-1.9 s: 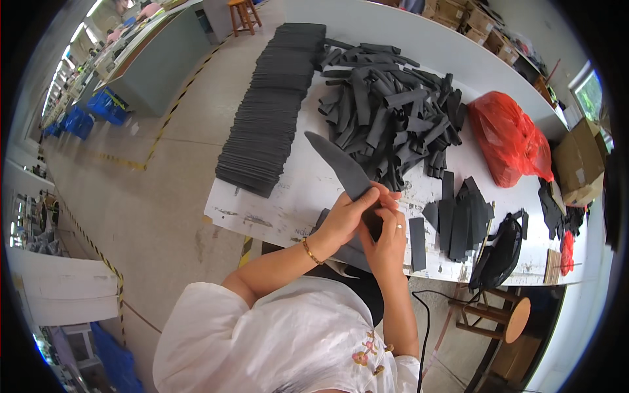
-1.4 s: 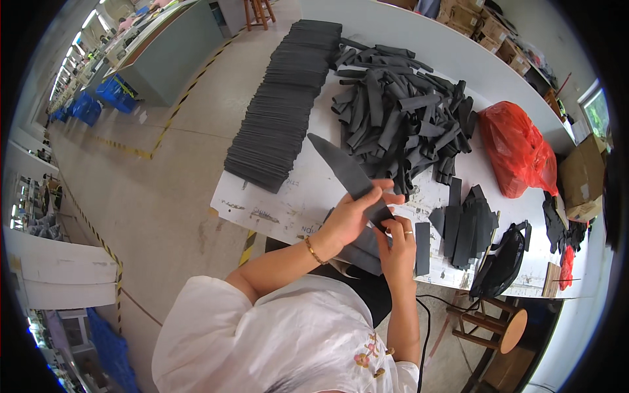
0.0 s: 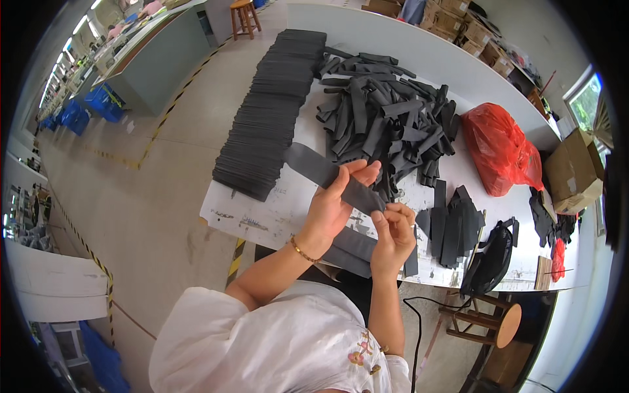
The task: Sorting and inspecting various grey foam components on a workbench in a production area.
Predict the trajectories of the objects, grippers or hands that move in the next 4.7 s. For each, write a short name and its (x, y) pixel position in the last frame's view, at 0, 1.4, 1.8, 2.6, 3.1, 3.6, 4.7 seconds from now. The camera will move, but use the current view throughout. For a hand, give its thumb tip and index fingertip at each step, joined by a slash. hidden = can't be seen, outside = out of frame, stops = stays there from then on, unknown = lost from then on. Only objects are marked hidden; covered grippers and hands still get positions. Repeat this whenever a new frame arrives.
grey fabric sleeve: (336, 180) (338, 253) (346, 259) stops
grey fabric sleeve: hidden hidden hidden (328, 159) (346, 171) (349, 181) (347, 185)
flat dark insert strip: (412, 255) (412, 255) (407, 244) (401, 244) stops
flat dark insert strip: hidden hidden hidden (423, 234) (398, 232) (375, 230) (381, 226)
left hand: (340, 166)/(363, 163) (320, 240)/(309, 237) (323, 144)/(319, 143) (316, 163)/(322, 171) (347, 179)/(353, 179) (350, 188)/(358, 182) (355, 191)/(365, 185)
right hand: (375, 216)/(379, 221) (368, 266)/(378, 270) (404, 252)/(411, 247) (427, 247)/(429, 242) (390, 242)/(403, 233) (374, 240)/(380, 227) (386, 236)/(387, 224)

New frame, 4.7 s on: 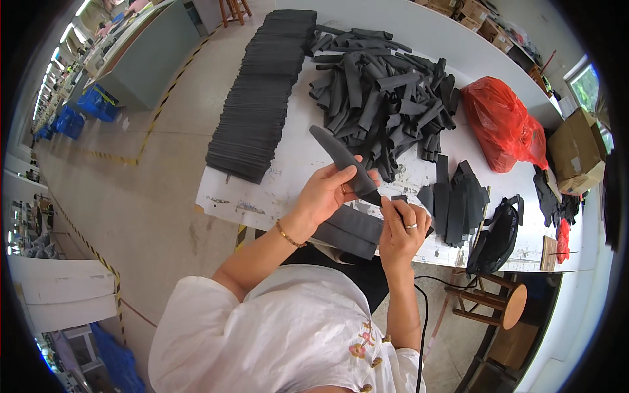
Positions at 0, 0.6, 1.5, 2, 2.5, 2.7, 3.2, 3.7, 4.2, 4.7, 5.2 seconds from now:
grey fabric sleeve: (343, 160) (336, 162) (326, 165) (339, 167) (336, 165) (334, 163) (348, 175) (339, 239) stops
grey fabric sleeve: hidden hidden hidden hidden hidden hidden hidden hidden (339, 94) (342, 95) (340, 128)
flat dark insert strip: (400, 202) (400, 202) (400, 202) (400, 202) (400, 202) (400, 202) (400, 202) (400, 202) (402, 217) (407, 212) (395, 191)
left hand: (351, 166)/(361, 159) (362, 185)/(349, 154) (364, 176)/(381, 174) (361, 168)/(378, 165) (358, 169)/(376, 164) (354, 162)/(377, 157) (332, 152)/(350, 147) (314, 222)/(307, 217) (314, 159)/(312, 155) (347, 118)/(342, 117) (343, 145)/(345, 145)
right hand: (387, 212)/(386, 199) (366, 207)/(377, 188) (369, 218)/(373, 209) (375, 211)/(380, 207) (368, 208)/(373, 203) (361, 197)/(370, 198) (387, 196)/(386, 196) (371, 248)/(381, 244) (404, 228)/(414, 228) (414, 230)/(413, 222) (377, 214)/(388, 203)

